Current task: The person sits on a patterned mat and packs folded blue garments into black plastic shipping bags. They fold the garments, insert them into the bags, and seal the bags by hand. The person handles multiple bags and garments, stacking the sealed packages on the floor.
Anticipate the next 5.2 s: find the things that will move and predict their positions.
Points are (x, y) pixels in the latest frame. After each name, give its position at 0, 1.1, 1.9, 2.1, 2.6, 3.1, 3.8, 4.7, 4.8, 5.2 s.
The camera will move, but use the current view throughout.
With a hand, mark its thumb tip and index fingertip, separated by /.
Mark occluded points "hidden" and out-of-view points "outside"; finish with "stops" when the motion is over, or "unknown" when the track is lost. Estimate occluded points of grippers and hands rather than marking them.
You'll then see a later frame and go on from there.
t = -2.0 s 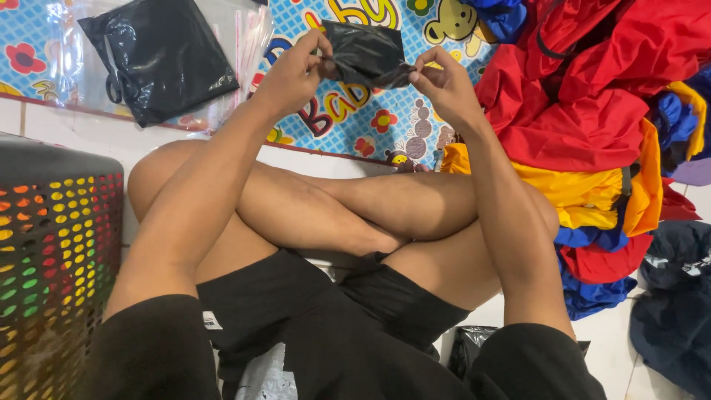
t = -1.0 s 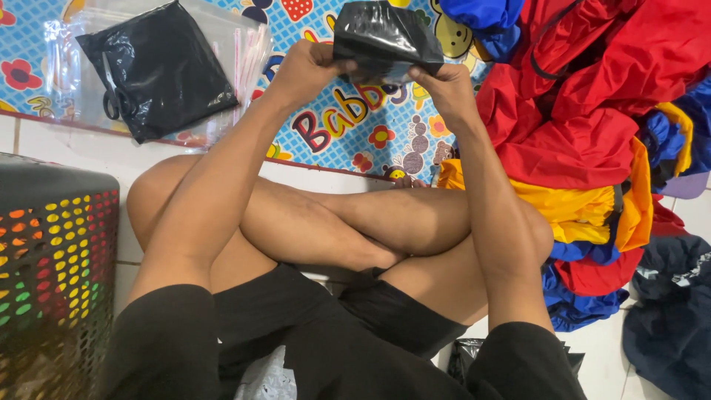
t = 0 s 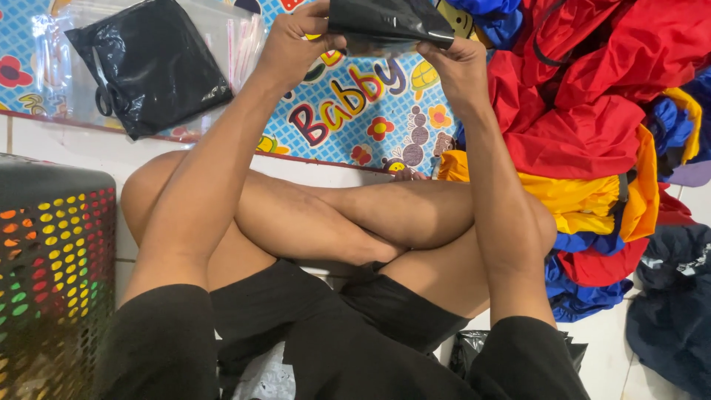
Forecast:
small black plastic shipping bag: (387, 22) (359, 95) (364, 83) (365, 78) (368, 72) (373, 72) (377, 52) (374, 79) (374, 78) (373, 73)
left hand: (346, 42)/(350, 23) (331, 114)/(335, 114) (325, 135)/(333, 122) (327, 116)/(340, 102) (340, 103)/(346, 102) (344, 59)/(358, 44) (341, 41)/(339, 21) (348, 57)/(343, 58) (349, 56)/(345, 54) (343, 52)/(339, 52)
right hand: (419, 50)/(421, 38) (392, 118)/(391, 118) (387, 141)/(388, 133) (396, 129)/(401, 123) (376, 82)/(363, 110) (392, 96)/(388, 98) (416, 50)/(401, 49) (399, 81)/(394, 88) (404, 77)/(399, 81) (408, 42)/(403, 54)

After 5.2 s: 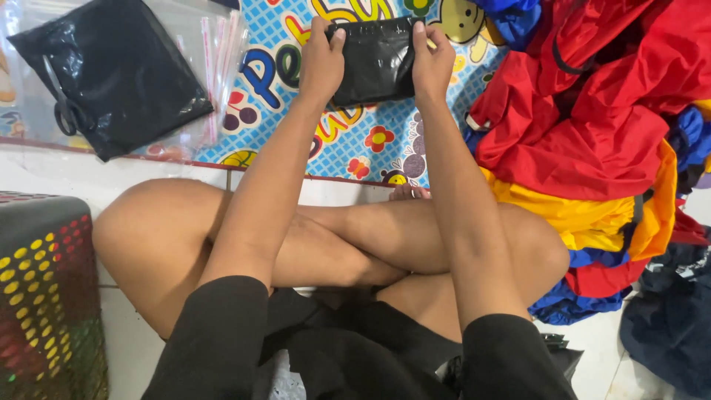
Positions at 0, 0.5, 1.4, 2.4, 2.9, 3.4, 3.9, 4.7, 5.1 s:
small black plastic shipping bag: (374, 62) (369, 58) (368, 54) (368, 48) (371, 50) (362, 49) (363, 49) (361, 53) (358, 54)
left hand: (339, 33)/(334, 33) (337, 26)/(327, 21) (334, 14)/(329, 24) (385, 48)/(374, 7) (377, 42)/(375, 3) (376, 37)/(374, 2) (381, 35)/outside (379, 39)/(370, 7) (377, 38)/(368, 5)
right hand: (419, 27)/(412, 39) (423, 15)/(410, 46) (412, 34)/(409, 46) (403, 22)/(401, 30) (408, 23)/(410, 28) (378, 36)/(381, 5) (380, 38)/(383, 8) (376, 38)/(378, 12) (375, 41)/(378, 15)

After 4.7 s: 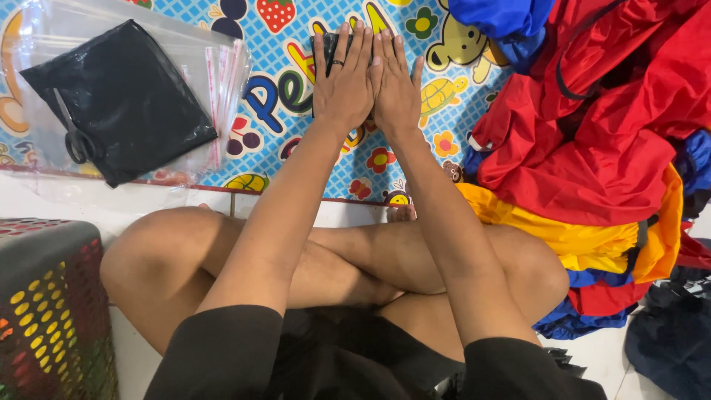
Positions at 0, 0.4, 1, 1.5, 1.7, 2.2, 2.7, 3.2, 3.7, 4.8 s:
small black plastic shipping bag: (360, 77) (357, 77) (359, 74) (357, 76) (359, 76) (358, 94) (343, 93) (347, 94) (349, 102) (353, 96)
left hand: (378, 64)/(369, 30) (377, 63)/(367, 29) (380, 65)/(371, 27) (379, 66)/(370, 28) (380, 66)/(369, 28) (359, 67)/(368, 35) (322, 52)/(305, 60) (321, 54)/(312, 56) (325, 45)/(315, 32) (356, 89)/(352, 50)
right hand: (376, 63)/(377, 35) (374, 65)/(377, 37) (378, 67)/(382, 35) (378, 68)/(381, 37) (378, 68)/(383, 37) (374, 84)/(383, 52) (368, 84)/(384, 51) (366, 88)/(378, 56) stops

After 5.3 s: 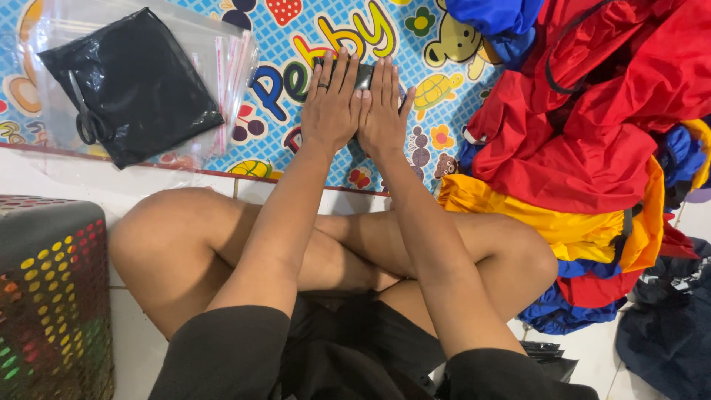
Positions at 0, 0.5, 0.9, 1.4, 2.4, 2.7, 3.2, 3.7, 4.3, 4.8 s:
small black plastic shipping bag: (357, 98) (361, 96) (360, 100) (359, 97) (359, 95) (359, 95) (355, 96) (352, 81) (383, 147) (377, 188)
left hand: (358, 91)/(353, 57) (361, 86)/(354, 50) (358, 88)/(351, 55) (357, 87)/(354, 50) (360, 86)/(356, 51) (359, 85)/(355, 49) (362, 63)/(361, 44) (347, 48)/(342, 36) (361, 136)/(355, 131) (351, 160)/(346, 161)
right hand: (365, 94)/(382, 63) (368, 87)/(384, 59) (366, 89)/(382, 62) (368, 89)/(383, 58) (366, 90)/(384, 59) (367, 88)/(384, 58) (370, 88)/(386, 57) (419, 67)/(448, 46) (402, 158)/(418, 129) (456, 175)/(451, 168)

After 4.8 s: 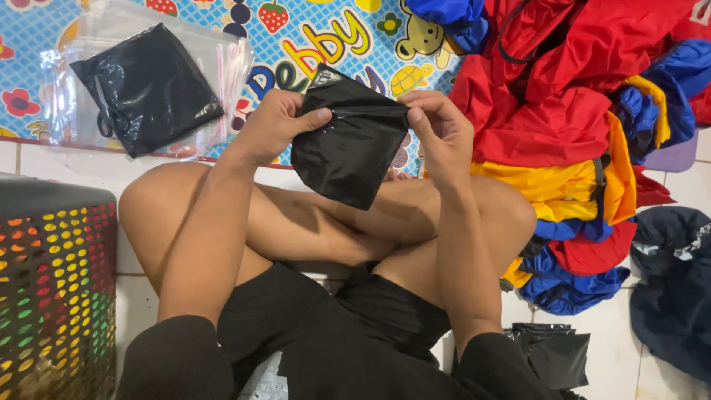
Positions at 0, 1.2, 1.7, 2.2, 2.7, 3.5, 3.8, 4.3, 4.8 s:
small black plastic shipping bag: (350, 136) (344, 109) (329, 119) (324, 130) (344, 98) (325, 80) (322, 75) (362, 136) (363, 178)
left hand: (327, 116)/(325, 122) (310, 79)/(309, 70) (312, 82)/(306, 99) (233, 46)/(264, 65) (324, 105)/(341, 100) (288, 103)/(300, 89) (300, 85)/(310, 74) (352, 137)/(351, 133) (349, 184)/(350, 178)
right hand: (409, 110)/(406, 108) (362, 128)/(372, 110) (347, 134)/(353, 118) (350, 139)/(354, 130) (380, 107)/(375, 105) (395, 106)/(393, 109) (393, 108)/(391, 116) (403, 95)/(395, 76) (378, 143)/(372, 117)

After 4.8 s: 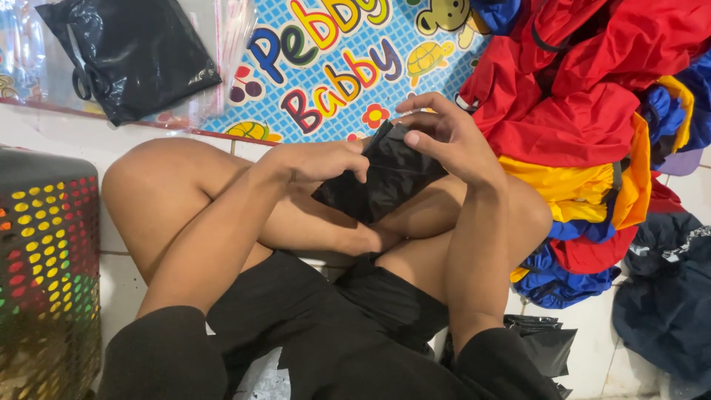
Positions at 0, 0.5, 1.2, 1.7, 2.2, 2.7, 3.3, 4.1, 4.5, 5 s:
small black plastic shipping bag: (383, 173) (398, 134) (389, 98) (360, 84) (360, 104) (374, 119) (378, 111) (377, 161) (387, 153) (387, 111)
left hand: (368, 179)/(366, 168) (334, 77)/(378, 96) (319, 50)/(331, 49) (268, 20)/(336, 33) (337, 104)/(341, 78) (354, 122)/(355, 114) (364, 111)/(369, 105) (378, 149)/(386, 142) (375, 163)/(376, 145) (361, 116)/(371, 101)
right hand: (406, 138)/(401, 107) (451, 89)/(452, 95) (435, 93)/(437, 89) (373, 162)/(376, 143) (455, 103)/(440, 96) (444, 93)/(434, 99) (439, 86)/(424, 99) (378, 111)/(373, 109) (400, 95)/(397, 106) (452, 79)/(430, 96)

